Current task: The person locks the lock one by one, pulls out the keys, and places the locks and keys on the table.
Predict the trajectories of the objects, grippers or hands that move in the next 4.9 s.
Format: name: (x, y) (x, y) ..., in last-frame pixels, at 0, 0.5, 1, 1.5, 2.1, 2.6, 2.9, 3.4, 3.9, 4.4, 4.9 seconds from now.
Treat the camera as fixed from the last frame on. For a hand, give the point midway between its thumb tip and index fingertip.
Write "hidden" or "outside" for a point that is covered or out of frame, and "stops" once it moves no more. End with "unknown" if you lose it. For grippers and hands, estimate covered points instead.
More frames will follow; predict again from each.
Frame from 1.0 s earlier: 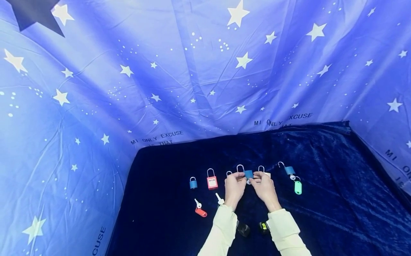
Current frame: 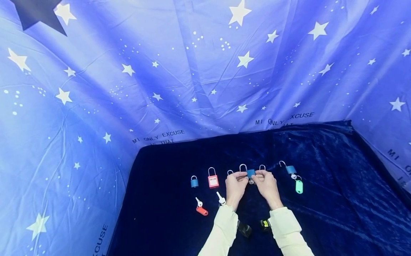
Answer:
left hand: (254, 176) (253, 173) (252, 174) (253, 174) (252, 176) (249, 175) (247, 172) (248, 170) (250, 169) (251, 168) (247, 165)
right hand: (260, 175) (260, 173) (260, 174) (259, 174) (257, 175) (258, 175) (258, 175) (260, 175) (253, 178) (253, 178) (251, 181)

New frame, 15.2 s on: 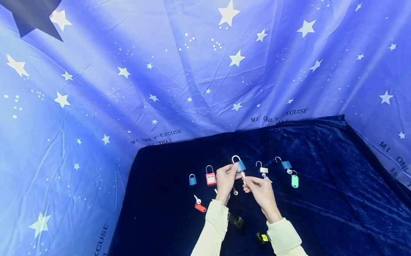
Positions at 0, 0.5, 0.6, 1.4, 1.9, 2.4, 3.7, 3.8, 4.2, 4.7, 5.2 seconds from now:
blue padlock: (240, 165) (245, 167) (245, 168) (246, 168) (247, 169) (247, 169) (246, 167) (246, 168) (246, 168) (246, 168) (244, 164)
silver key with ring: (244, 177) (247, 179) (247, 180) (250, 181) stops
left hand: (244, 165) (249, 168) (249, 169) (250, 170) (251, 171) (251, 171) (253, 170) (253, 170) (251, 169) stops
right hand: (250, 180) (252, 181) (253, 181) (256, 183) stops

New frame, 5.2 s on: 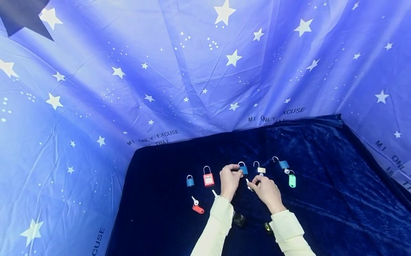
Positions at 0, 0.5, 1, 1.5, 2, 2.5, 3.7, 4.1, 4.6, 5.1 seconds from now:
left hand: (247, 169) (254, 166) (259, 165) (262, 167) (263, 170) (266, 172) (262, 168) stops
right hand: (256, 185) (264, 176) (271, 174) (270, 172) stops

